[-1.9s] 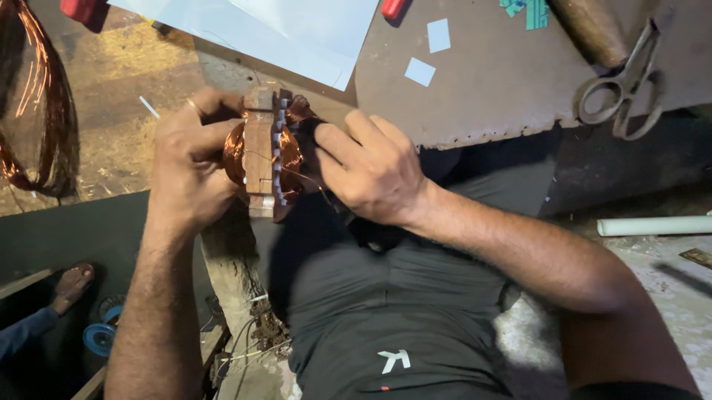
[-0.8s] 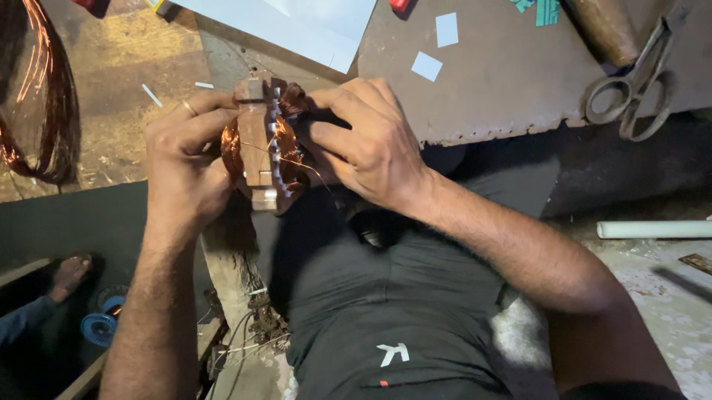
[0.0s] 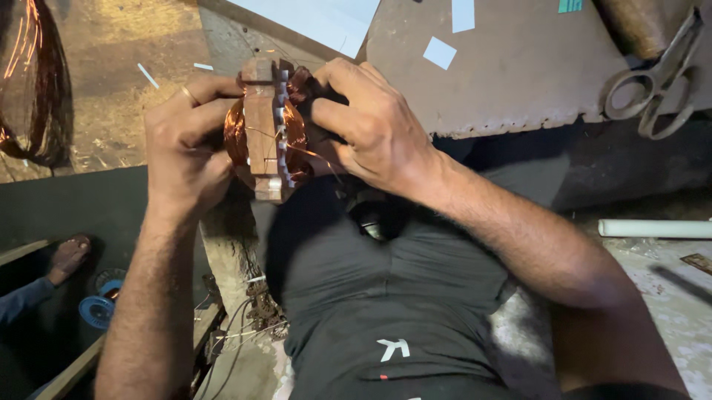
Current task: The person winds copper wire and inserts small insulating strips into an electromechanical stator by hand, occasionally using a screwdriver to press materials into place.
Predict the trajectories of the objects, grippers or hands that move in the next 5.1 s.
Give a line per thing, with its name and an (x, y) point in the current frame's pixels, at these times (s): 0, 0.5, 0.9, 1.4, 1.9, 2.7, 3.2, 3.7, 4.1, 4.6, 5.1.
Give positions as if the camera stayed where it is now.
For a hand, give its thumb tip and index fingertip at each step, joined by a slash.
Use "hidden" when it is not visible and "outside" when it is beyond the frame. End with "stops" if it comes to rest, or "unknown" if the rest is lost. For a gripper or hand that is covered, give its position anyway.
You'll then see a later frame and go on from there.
small white insulating paper piece: (439, 52) (439, 52) (439, 52) (439, 52) (439, 52) (382, 185) (344, 242) (325, 144) hidden hidden hidden
left hand: (253, 128)/(250, 110) (246, 137)/(249, 100) (265, 116)/(235, 107) (270, 112)/(264, 53) (262, 116)/(266, 50) (256, 198)/(234, 194) (338, 250)/(333, 232) (143, 216)/(150, 215) (179, 176)/(182, 179) (237, 122)/(222, 90) (259, 115)/(254, 86)
right hand: (310, 137)/(323, 117) (337, 105)/(320, 103) (328, 119)/(320, 109) (347, 136)/(345, 130) (357, 153)/(365, 145) (396, 188)/(394, 179) (354, 245)/(356, 232) (345, 164)/(347, 151) (346, 149)/(332, 135) (339, 144)/(331, 135) (344, 142)/(335, 139)

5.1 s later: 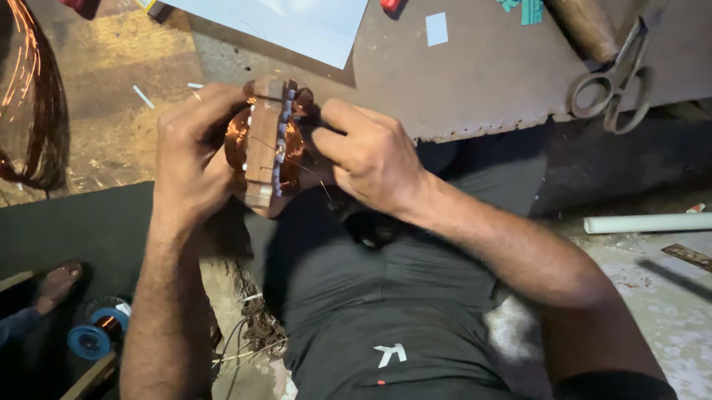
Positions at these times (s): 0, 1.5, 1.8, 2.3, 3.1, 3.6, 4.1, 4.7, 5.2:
stator with copper windings: (265, 141) (259, 132) (269, 136) (257, 143) (264, 145) (274, 143) (269, 144) (267, 139) (293, 125)
left hand: (257, 126)/(251, 100) (272, 125)/(260, 50) (273, 131)/(274, 66) (256, 121)/(234, 68) (234, 117)/(248, 82) (268, 112)/(267, 55) (259, 115)/(238, 44) (268, 106)/(262, 60) (266, 126)/(284, 47)
right hand: (338, 148)/(329, 146) (326, 155)/(346, 151) (342, 136)/(355, 130) (313, 125)/(313, 99) (305, 120)/(295, 99) (333, 140)/(325, 126) (301, 118)/(293, 57) (361, 127)/(348, 106) (309, 154)/(292, 145)

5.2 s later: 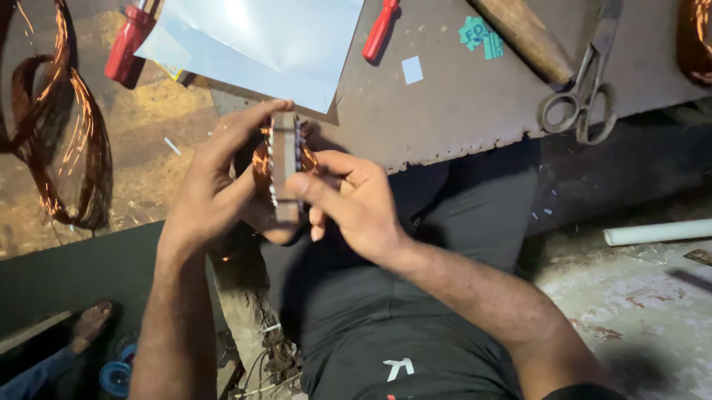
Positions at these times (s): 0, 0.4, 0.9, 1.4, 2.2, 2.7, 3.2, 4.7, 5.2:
stator with copper windings: (285, 168) (272, 179) (271, 176) (272, 181) (274, 186) (275, 184) (272, 188) (277, 198) (280, 200)
left hand: (265, 170)/(276, 106) (278, 190)/(278, 93) (259, 187)/(266, 97) (247, 168)/(266, 170) (277, 177)/(285, 185) (272, 187)/(281, 192) (273, 194)/(283, 186) (264, 196)/(271, 181) (265, 196)/(268, 172)
right hand: (300, 191)/(287, 184) (324, 175)/(315, 150) (329, 164)/(284, 101) (316, 194)/(317, 157) (310, 204)/(305, 186) (317, 225)/(311, 196) (336, 210)/(318, 195) (330, 203)/(320, 188) (315, 200)/(319, 185)

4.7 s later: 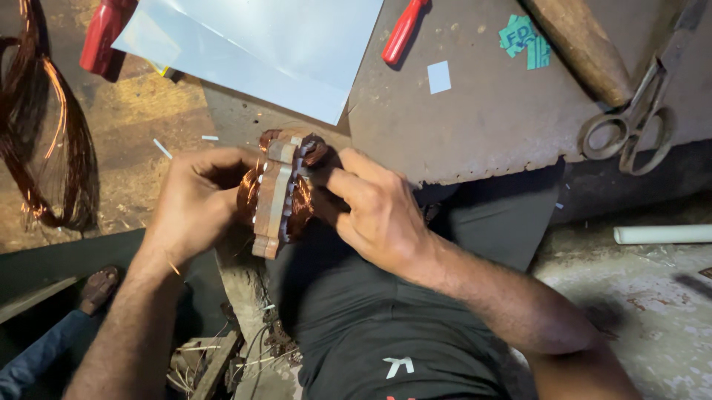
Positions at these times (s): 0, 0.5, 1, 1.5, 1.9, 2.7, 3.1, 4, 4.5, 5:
stator with copper windings: (277, 192) (282, 195) (274, 194) (273, 186) (281, 189) (276, 191) (273, 185) (275, 184) (270, 174) (276, 190)
small white insulating paper piece: (438, 77) (438, 77) (438, 77) (438, 77) (438, 77) (438, 77) (438, 77) (438, 77) (438, 77) (400, 206)
left hand: (262, 187)/(270, 169) (264, 187)/(267, 161) (265, 179)/(266, 156) (261, 162)/(260, 145) (265, 184)/(275, 175) (260, 181)/(265, 160) (270, 169)/(270, 154) (267, 175)/(276, 144) (264, 163)/(269, 134) (259, 267)/(248, 262)
right hand: (337, 202)/(327, 186) (321, 199)/(325, 183) (329, 223)/(317, 210) (350, 202)/(331, 191) (318, 196)/(335, 181) (325, 206)/(329, 196) (323, 209)/(326, 202) (323, 216)/(314, 205) (390, 139)/(391, 125) (408, 208)/(407, 198)

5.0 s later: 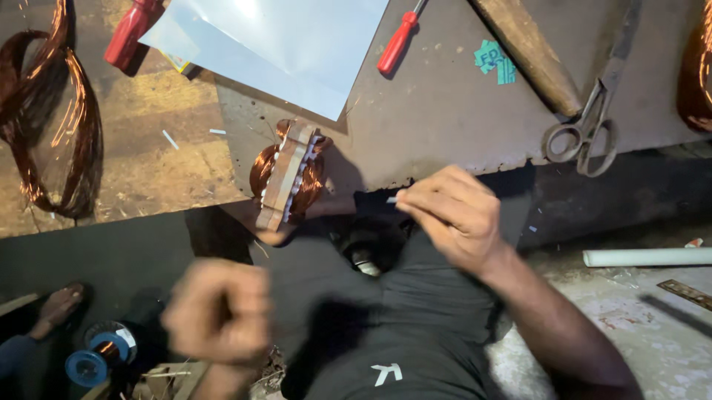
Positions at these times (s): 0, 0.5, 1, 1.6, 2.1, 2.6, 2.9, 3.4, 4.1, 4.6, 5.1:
stator with copper windings: (287, 176) (287, 176) (287, 176) (287, 174) (281, 176) (285, 173) (282, 166) (278, 170) (299, 160) (301, 170) (285, 175)
small white insulating paper piece: (394, 200) (352, 262) (328, 184) hidden hidden hidden hidden hidden hidden hidden hidden
left hand: (262, 252)/(252, 247) (345, 269)/(344, 256) (121, 281)/(144, 251) (243, 153)/(238, 149) (276, 160)/(284, 152) (270, 165)/(283, 150) (263, 167)/(278, 147) (269, 165)/(278, 140) (325, 121)/(312, 105) (339, 144)/(332, 130) (331, 174)/(339, 115)
right hand: (400, 207)/(400, 195) (360, 269)/(361, 253) (348, 193)/(348, 182) (329, 193)/(350, 192) (342, 184)/(338, 179) (342, 177)/(346, 183) (335, 174)/(335, 180) (343, 197)/(313, 179) (334, 199)/(303, 182) (345, 202)/(329, 189) (358, 181)/(352, 163)

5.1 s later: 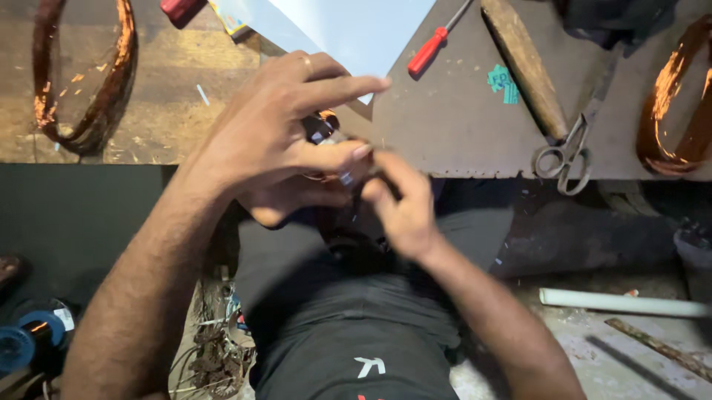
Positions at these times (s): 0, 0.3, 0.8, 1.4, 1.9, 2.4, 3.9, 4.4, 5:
stator with copper windings: (325, 144) (318, 139) (335, 147) (347, 146) (341, 142) (345, 132) (339, 142) (340, 177) (333, 131)
slim red-handled screwdriver: (433, 46) (433, 46) (433, 46) (433, 46) (433, 46) (433, 46) (433, 46) (433, 46) (429, 187)
left hand: (359, 156)/(373, 105) (348, 142)/(356, 116) (373, 150)/(374, 127) (387, 145)/(386, 129) (379, 134)/(374, 116) (383, 128)/(353, 70) (241, 137)/(256, 93) (338, 183)/(332, 139) (348, 118)/(332, 87)
right hand: (369, 177)/(366, 158) (355, 209)/(351, 198) (353, 194)/(349, 188) (343, 187)/(341, 171) (352, 190)/(353, 180) (380, 193)/(375, 166) (448, 137)/(433, 93) (418, 89)/(417, 77) (424, 184)/(425, 161)

